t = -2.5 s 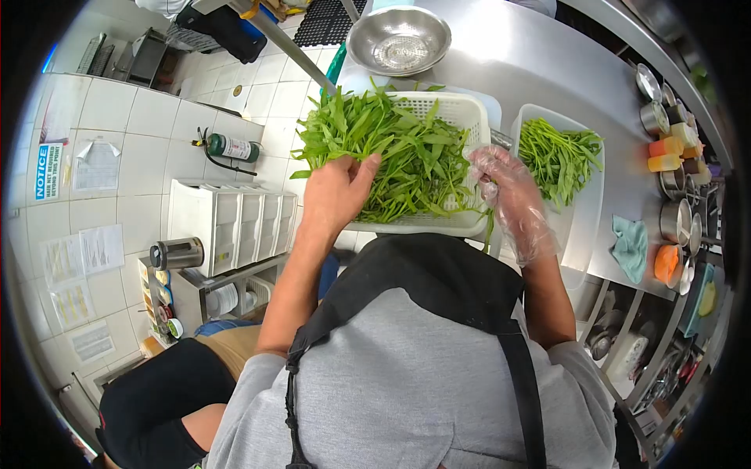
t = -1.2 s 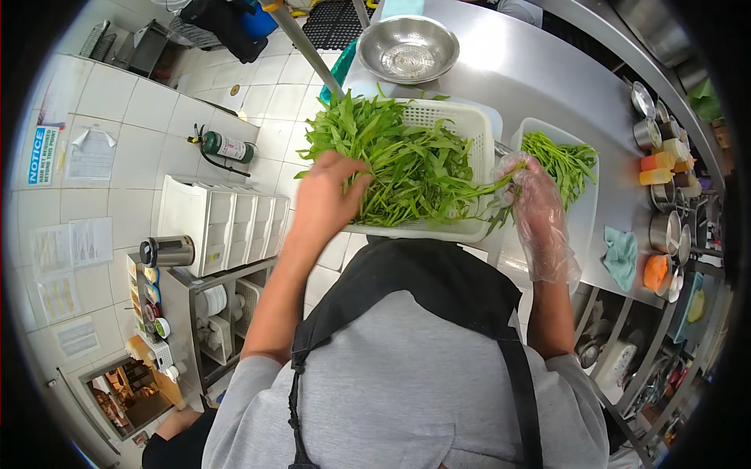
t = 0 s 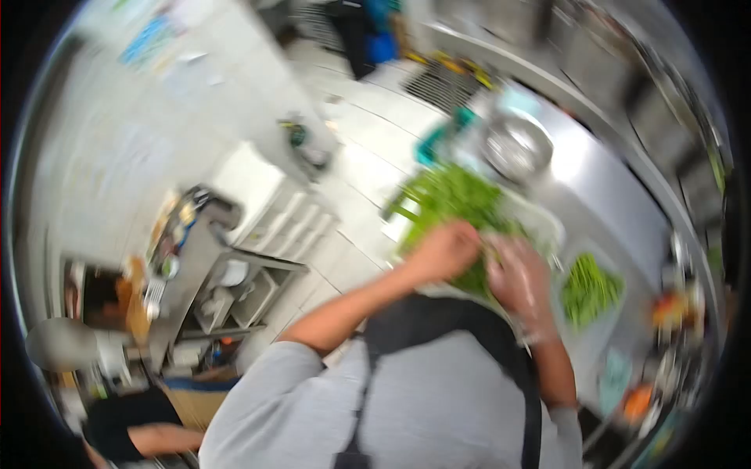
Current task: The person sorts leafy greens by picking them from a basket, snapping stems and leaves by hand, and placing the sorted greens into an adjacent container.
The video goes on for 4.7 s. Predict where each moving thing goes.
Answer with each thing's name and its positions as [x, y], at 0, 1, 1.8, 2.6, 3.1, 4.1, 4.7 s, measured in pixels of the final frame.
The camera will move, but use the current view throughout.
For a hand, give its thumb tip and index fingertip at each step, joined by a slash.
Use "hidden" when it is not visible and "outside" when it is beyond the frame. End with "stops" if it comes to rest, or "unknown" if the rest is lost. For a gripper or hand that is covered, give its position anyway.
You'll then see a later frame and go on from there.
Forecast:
bunch of leafy green stems: [490, 252] hidden [550, 265] [535, 310] [496, 279] [516, 266] [509, 244]
left hand: [472, 247]/[473, 245] [473, 255]/[469, 256] [475, 286]/[484, 267] [436, 208]/[432, 208] [455, 252]/[463, 213] [466, 219]/[461, 221] [489, 218]/[478, 221]
right hand: [494, 257]/[490, 240] [499, 239]/[496, 238] [598, 228]/[591, 220] [564, 259]/[558, 252] [499, 220]/[493, 223] [502, 265]/[513, 259] [500, 226]/[499, 216]

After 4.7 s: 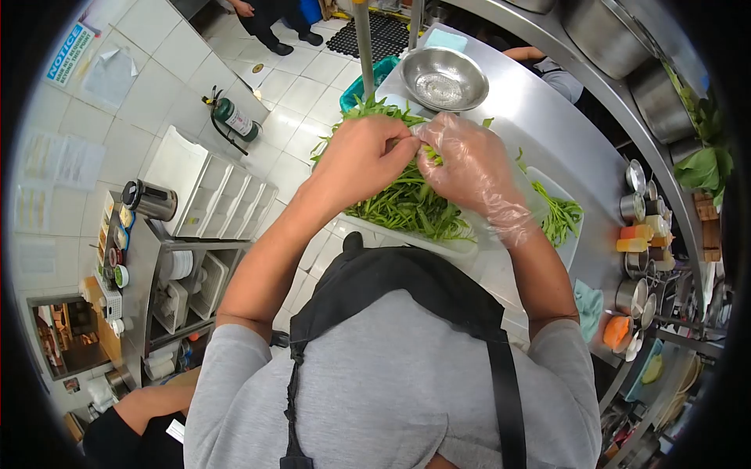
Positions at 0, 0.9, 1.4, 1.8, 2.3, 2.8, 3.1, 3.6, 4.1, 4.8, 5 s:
bunch of leafy green stems: [439, 170] [495, 218] [501, 225] [438, 201] [442, 198] [442, 213] [470, 206] [533, 213] [555, 224] [589, 232] [564, 224]
left hand: [410, 142]/[399, 149] [406, 181]/[409, 176] [394, 168]/[399, 161] [415, 169]/[417, 159] [437, 175]/[432, 172] [445, 183]/[439, 184] [461, 182]/[459, 180] [416, 219]/[415, 211] stops
right hand: [425, 152]/[422, 140] [551, 170]/[544, 163] [525, 173]/[519, 167] [436, 177]/[437, 167] [445, 185]/[446, 176] [451, 190]/[453, 185] [476, 176]/[471, 171] [589, 176]/[584, 172] [611, 190]/[603, 185] [581, 199]/[588, 194] [536, 191]/[549, 186]

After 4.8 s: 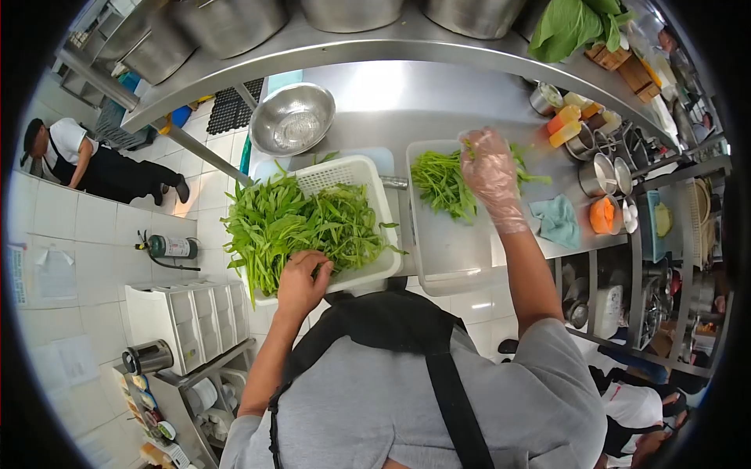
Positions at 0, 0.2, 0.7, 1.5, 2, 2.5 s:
bunch of leafy green stems: [502, 164] [479, 168] [476, 173] stops
left hand: [328, 265]/[324, 261] [329, 266]/[324, 263] [331, 270]/[326, 266] [257, 274]/[236, 252] [280, 273]/[265, 243] [297, 277]/[289, 248]
right hand: [467, 147]/[470, 137] [430, 161]/[439, 148] [447, 146]/[451, 136] [356, 267]/[360, 248] [317, 297]/[318, 275] [341, 346]/[350, 331]

